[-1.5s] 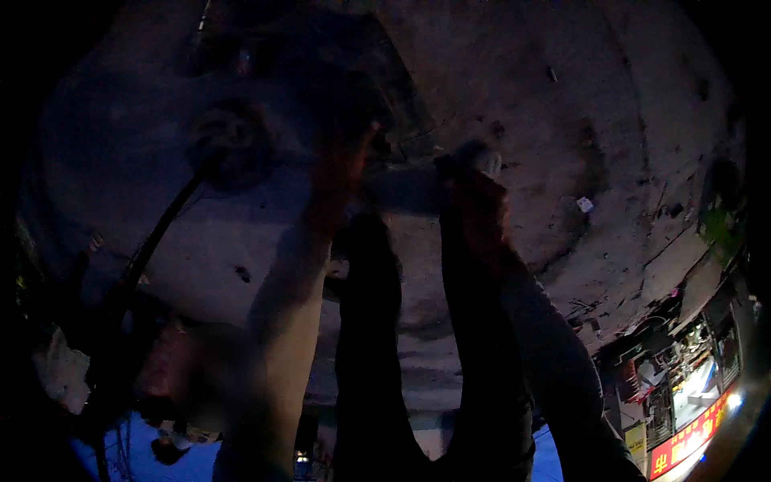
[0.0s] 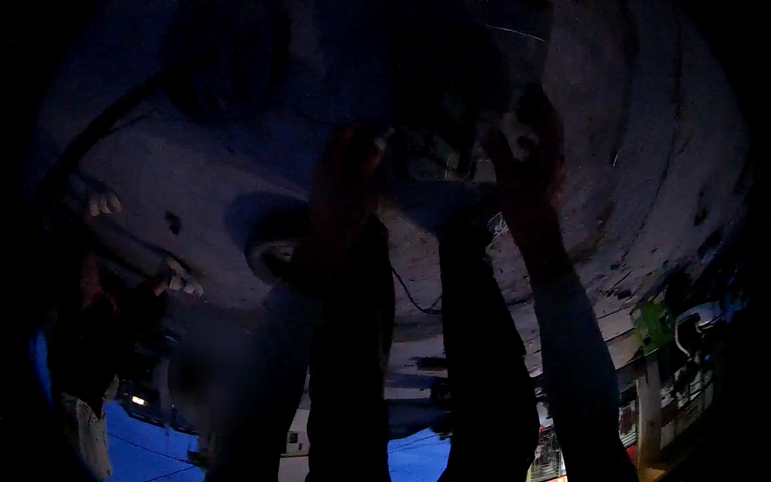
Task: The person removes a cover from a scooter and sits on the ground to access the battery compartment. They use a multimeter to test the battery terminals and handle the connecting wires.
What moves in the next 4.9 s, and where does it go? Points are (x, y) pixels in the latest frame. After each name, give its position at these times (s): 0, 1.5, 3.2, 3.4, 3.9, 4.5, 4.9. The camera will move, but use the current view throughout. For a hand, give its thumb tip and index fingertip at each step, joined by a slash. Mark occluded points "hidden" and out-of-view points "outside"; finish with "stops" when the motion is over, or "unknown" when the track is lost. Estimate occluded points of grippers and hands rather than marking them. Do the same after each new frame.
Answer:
thin black lamp power cord: (385, 139) (414, 120) (320, 114) stops
left hand: (377, 143)/(376, 128) (404, 123)/(398, 110) outside outside unknown
right hand: (486, 136)/(516, 101) (525, 82)/(534, 46) (581, 373)/(579, 372) (604, 352)/(607, 347) unknown

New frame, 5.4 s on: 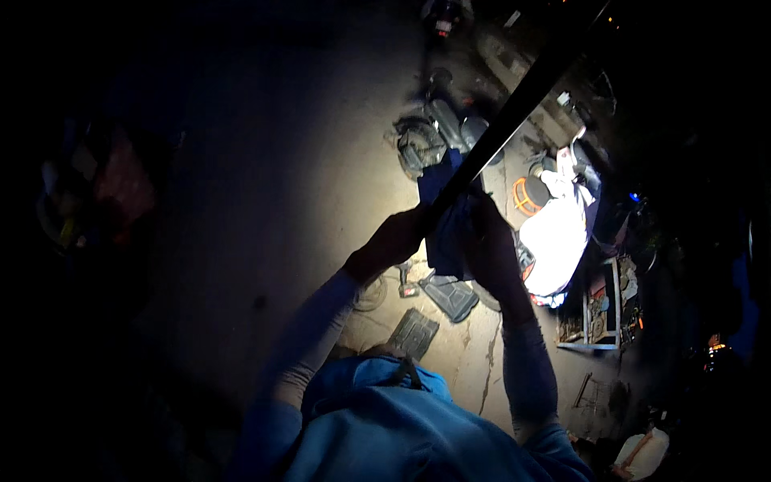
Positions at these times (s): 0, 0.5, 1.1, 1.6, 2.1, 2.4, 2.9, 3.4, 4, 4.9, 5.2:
LED work light on pole stand: (446, 217) (436, 197) (444, 233) (446, 245) (451, 247) (451, 247) (451, 247) (451, 247) (416, 319) (377, 356) (372, 378)
left hand: (429, 225)/(432, 214) (443, 238)/(441, 225) (430, 271)/(424, 262) (422, 299)/(428, 259) (313, 284)/(326, 274) (272, 238)/(277, 240) (253, 211)/(258, 212) (295, 162)/(297, 168) (342, 112)/(341, 118) (375, 119)/(372, 125) (376, 120)/(375, 126)
right hand: (456, 226)/(468, 192) (486, 218)/(479, 190) (471, 248)/(490, 208) (462, 292)/(507, 249) (418, 368)/(435, 372) (331, 378)/(333, 384) (332, 269)/(332, 274) (359, 306)/(362, 319) (399, 330)/(389, 342) (403, 326)/(391, 332) (400, 318)/(386, 340)

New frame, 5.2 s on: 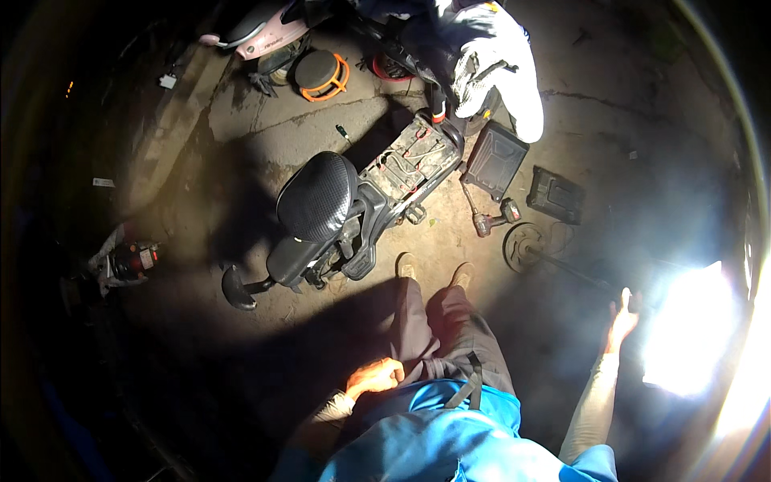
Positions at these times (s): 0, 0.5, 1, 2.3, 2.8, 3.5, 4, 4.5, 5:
LED work light on pole stand: (681, 328) (499, 223) stops
left hand: (395, 384)/(399, 378) (402, 378)/(410, 374) (389, 195)/(389, 188) (387, 177)/(386, 164) (385, 164)/(384, 159) (385, 156)/(385, 155) (377, 154)/(377, 148) stops
right hand: (626, 291)/(635, 293) (483, 383)/(489, 374) (465, 328)/(464, 324) (411, 207)/(418, 187) stops

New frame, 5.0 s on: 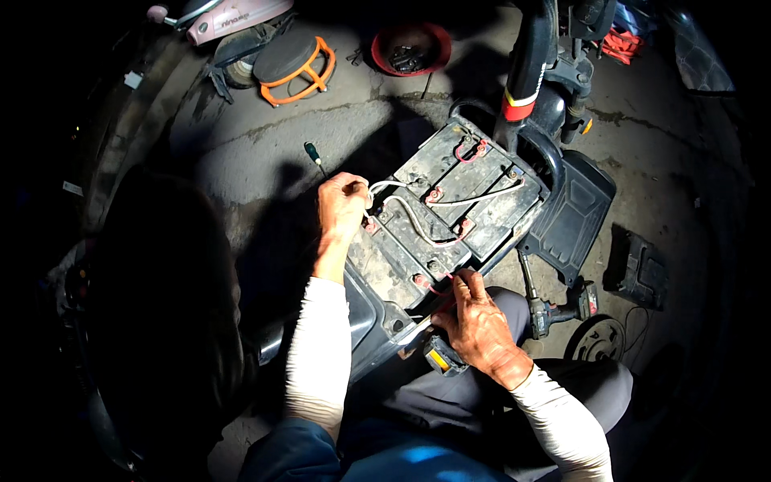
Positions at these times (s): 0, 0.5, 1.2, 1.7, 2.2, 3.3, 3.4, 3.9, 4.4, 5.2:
yellow multimeter: hidden hidden hidden hidden hidden hidden hidden hidden (289, 132) (482, 176)
left hand: (367, 185)/(369, 184) (414, 184)/(414, 172) (418, 169)/(413, 167) (421, 176)/(421, 172) (424, 176)/(418, 172) (316, 251)/(312, 245) (315, 252)/(312, 246) (308, 229)/(304, 223) (297, 122)/(252, 123) (467, 226)/(557, 192)
right hand: (439, 319)/(455, 277) (438, 318)/(455, 279) (438, 319)/(453, 280) (438, 320)/(455, 280) (443, 315)/(459, 282) (428, 241)/(439, 209) (428, 242)/(438, 209) (425, 242)/(436, 212) (427, 233)/(439, 209) (493, 304)/(536, 179)

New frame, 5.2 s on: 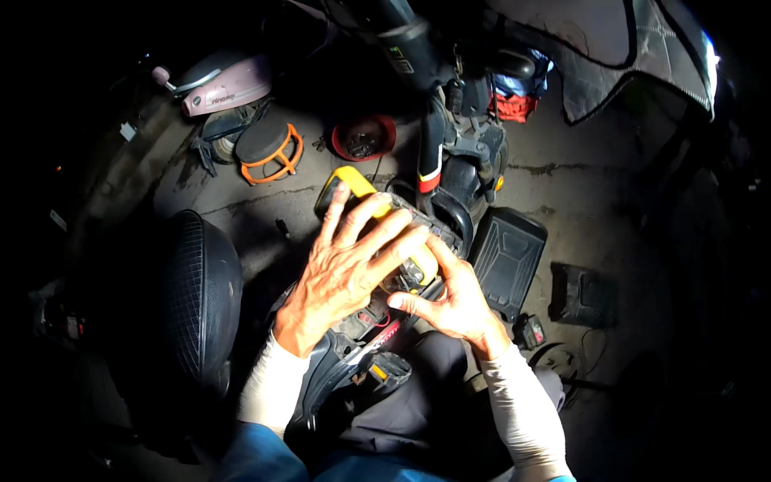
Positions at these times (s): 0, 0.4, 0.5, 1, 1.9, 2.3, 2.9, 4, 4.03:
yellow multimeter: (376, 227) (405, 216) (408, 221) (430, 237) (586, 191) (607, 200) (565, 208) (487, 278) (488, 278)
red-tipped test probe with lead: hidden hidden hidden hidden (349, 246) (290, 209) (479, 436) (442, 397) (442, 397)
black test probe with lead: hidden hidden hidden hidden (349, 246) (290, 209) (484, 433) (442, 397) (442, 397)
left hand: (373, 259)/(418, 227) (393, 261)/(357, 201) (402, 265)/(356, 203) (416, 272)/(404, 230) (346, 249)/(352, 245) (285, 204)/(289, 183) (471, 447)/(497, 420) (444, 399)/(458, 389) (443, 399)/(458, 389)
right hand: (393, 304)/(416, 225) (421, 290)/(430, 238) (417, 295)/(428, 244) (419, 312)/(426, 245) (581, 250)/(562, 206) (592, 230)/(585, 208) (555, 243)/(561, 219) (474, 297)/(492, 297) (475, 293)/(494, 296)

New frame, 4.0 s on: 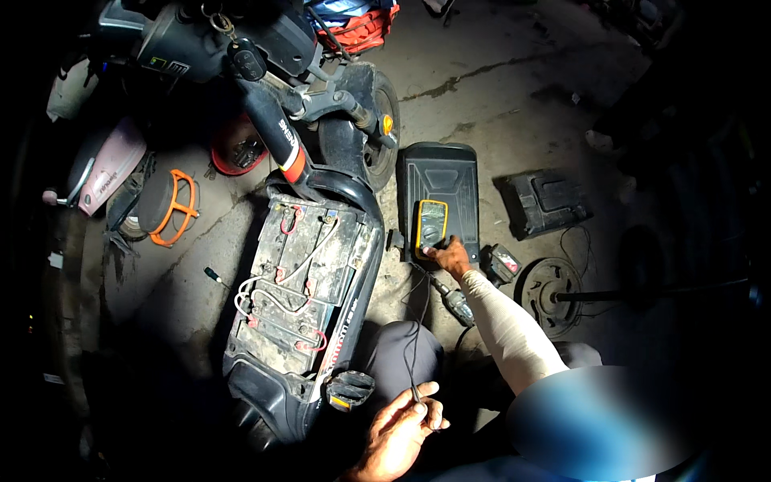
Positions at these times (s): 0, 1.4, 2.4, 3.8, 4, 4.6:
yellow multimeter: (431, 228) (435, 229) (390, 253) stops
red-tipped test probe with lead: (419, 404) (403, 406) (318, 395) (215, 357) (199, 349) (209, 313)
black test probe with lead: (419, 404) (411, 415) (336, 322) (294, 360) (307, 334) (312, 330)
left hand: (421, 408)/(435, 387) (391, 411)/(401, 386) (354, 394)/(369, 387) (216, 364)/(216, 354) (199, 352)/(196, 344) (200, 318)/(202, 307)
right hand: (425, 250)/(448, 242) (443, 235)/(455, 234) (327, 267)/(308, 282) (291, 371)/(291, 373) (297, 348)/(291, 341) (304, 330)/(301, 329)

